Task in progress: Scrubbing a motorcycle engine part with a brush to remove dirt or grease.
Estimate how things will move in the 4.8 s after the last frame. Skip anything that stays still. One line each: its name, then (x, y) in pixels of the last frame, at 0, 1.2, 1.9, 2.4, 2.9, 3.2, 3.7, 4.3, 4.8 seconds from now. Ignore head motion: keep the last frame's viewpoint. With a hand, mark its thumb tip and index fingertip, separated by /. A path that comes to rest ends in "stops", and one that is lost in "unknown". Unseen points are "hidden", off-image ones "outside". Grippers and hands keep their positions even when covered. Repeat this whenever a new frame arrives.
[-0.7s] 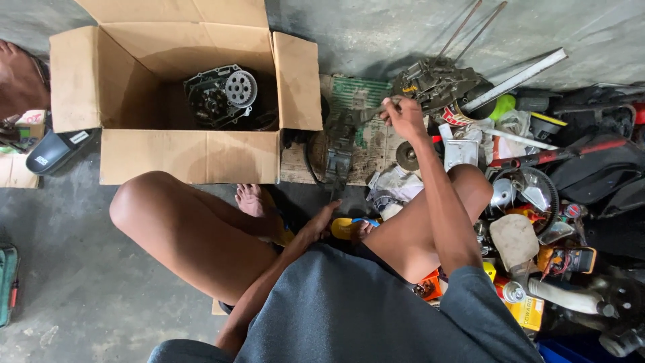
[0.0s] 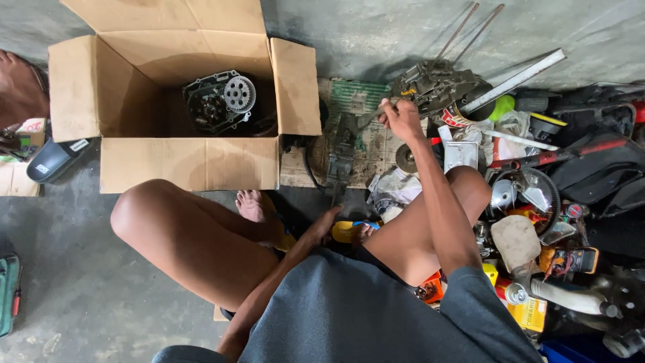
right hand: (383, 102)/(382, 120) (381, 98)/(380, 118) (381, 99)/(378, 112) (380, 97)/(377, 111) (378, 101)/(375, 113) (375, 102)/(371, 115) (374, 104)/(371, 113) (373, 103)/(371, 121) (373, 105)/(368, 115)

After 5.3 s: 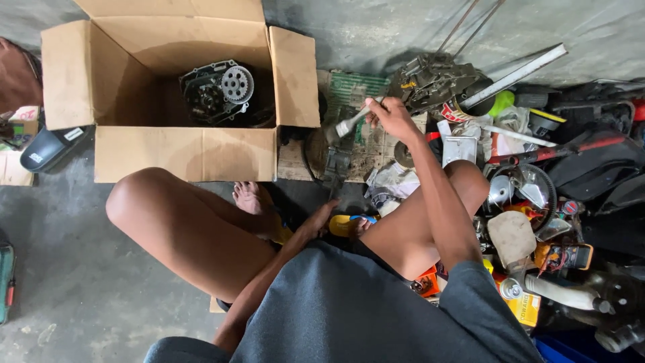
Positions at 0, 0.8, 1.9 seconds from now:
small cleaning brush: (355, 119) (368, 115) (372, 114)
right hand: (371, 100)/(364, 114) (381, 96)/(376, 109) (384, 96)/(381, 109)

